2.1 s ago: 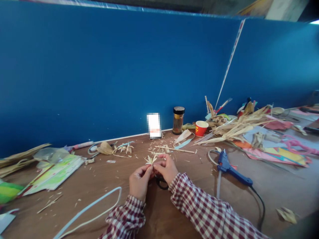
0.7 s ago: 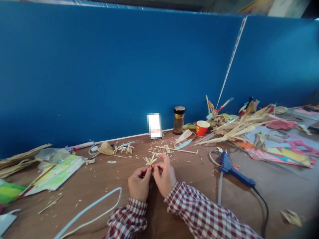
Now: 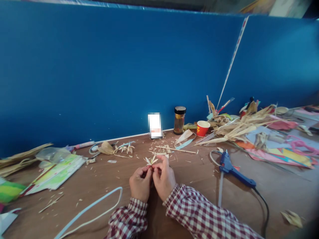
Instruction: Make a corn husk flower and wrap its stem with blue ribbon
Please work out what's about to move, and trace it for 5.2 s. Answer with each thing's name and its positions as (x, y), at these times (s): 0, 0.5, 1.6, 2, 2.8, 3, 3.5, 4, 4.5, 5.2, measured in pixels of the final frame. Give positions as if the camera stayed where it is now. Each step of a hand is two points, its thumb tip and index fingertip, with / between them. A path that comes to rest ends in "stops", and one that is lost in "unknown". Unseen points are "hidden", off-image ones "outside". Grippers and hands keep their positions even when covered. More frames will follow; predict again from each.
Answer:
small corn husk flower: (151, 161) (151, 162) (147, 159) (147, 159) (148, 159) (146, 159) (146, 160) (148, 159) (146, 161) (145, 161)
right hand: (157, 169)/(157, 156) (157, 170)/(157, 156) (156, 165)/(158, 155) (153, 167)/(156, 158) (152, 167)/(157, 158) (151, 168)/(156, 157) (151, 169)/(155, 157) (152, 167)/(155, 157) (151, 170)/(154, 158) (150, 173)/(153, 158)

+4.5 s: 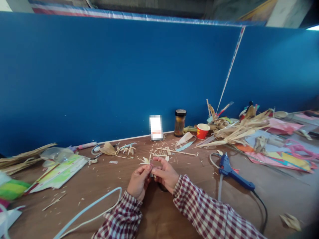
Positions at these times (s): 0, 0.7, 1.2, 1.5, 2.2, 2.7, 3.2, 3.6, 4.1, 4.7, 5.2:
small corn husk flower: (147, 161) (146, 162) (147, 160) (150, 158) (141, 160) (138, 159) (143, 159) (140, 157) (145, 158) (152, 160) (154, 160)
left hand: (152, 166)/(153, 166) (152, 167)/(149, 170) (152, 165)/(152, 167) (154, 166)/(153, 162) (149, 163)/(149, 163) (146, 162)/(146, 161) (149, 164)/(150, 163) (146, 163)/(145, 162) (150, 164)/(151, 163) (155, 167)/(156, 169) (155, 168)/(156, 167)
right hand: (152, 170)/(155, 159) (150, 174)/(153, 159) (151, 172)/(154, 159) (152, 169)/(156, 157) (161, 158)/(161, 161) (167, 152)/(166, 160) (151, 171)/(150, 167) (176, 146)/(175, 150) (162, 156)/(159, 154) (154, 166)/(153, 166) (155, 166)/(157, 165)

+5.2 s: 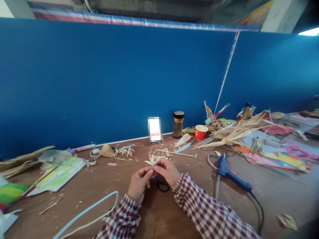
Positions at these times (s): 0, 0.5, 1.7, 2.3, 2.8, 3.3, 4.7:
small corn husk flower: (152, 161) (155, 161) (156, 157) (158, 157) (145, 154) (151, 163) (150, 160)
left hand: (154, 170)/(154, 169) (154, 170)/(155, 169) (155, 171)/(156, 171) (157, 172)/(158, 173) (144, 168)/(144, 168) (144, 169)/(144, 167) (147, 169)/(147, 162)
right hand: (153, 168)/(155, 167) (153, 166)/(155, 167) (155, 164)/(154, 166) (155, 163)/(157, 167) (163, 155)/(163, 161) (177, 131)/(182, 127) (174, 134)/(176, 122)

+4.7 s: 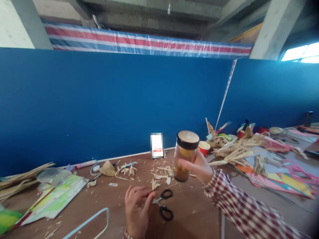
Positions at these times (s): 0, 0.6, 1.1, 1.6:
glass jar of tea: (184, 161) outside outside (182, 234)
round black-rimmed jar lid: (188, 139) (175, 230) (181, 218) (160, 202)
left hand: (152, 196)/(152, 188) outside/(184, 183) (196, 233)/(185, 182) (171, 202)/(161, 178)
right hand: (180, 162)/(181, 147) outside/(158, 221) outside/(166, 213) outside/(173, 202)

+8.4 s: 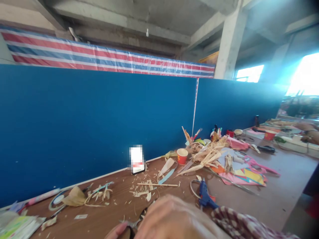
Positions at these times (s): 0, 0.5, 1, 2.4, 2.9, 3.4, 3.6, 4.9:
glass jar of tea: hidden hidden (152, 221) (157, 176) (161, 154) stops
round black-rimmed jar lid: hidden (116, 213) (139, 203) (156, 152) (161, 142) stops

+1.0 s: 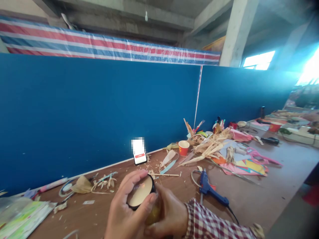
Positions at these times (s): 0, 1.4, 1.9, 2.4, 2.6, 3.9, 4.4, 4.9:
glass jar of tea: (154, 208) (158, 167) (163, 146) stops
round black-rimmed jar lid: (141, 192) (157, 144) (163, 134) stops
left hand: (151, 192)/(147, 172) (131, 199)/(122, 186) unknown
right hand: outside/(140, 193) (155, 167)/(154, 154) (157, 144)/(164, 138) (157, 160)/(162, 145) (138, 201)/(128, 186) (157, 237)/(139, 212) outside/(140, 216) outside/(140, 220)

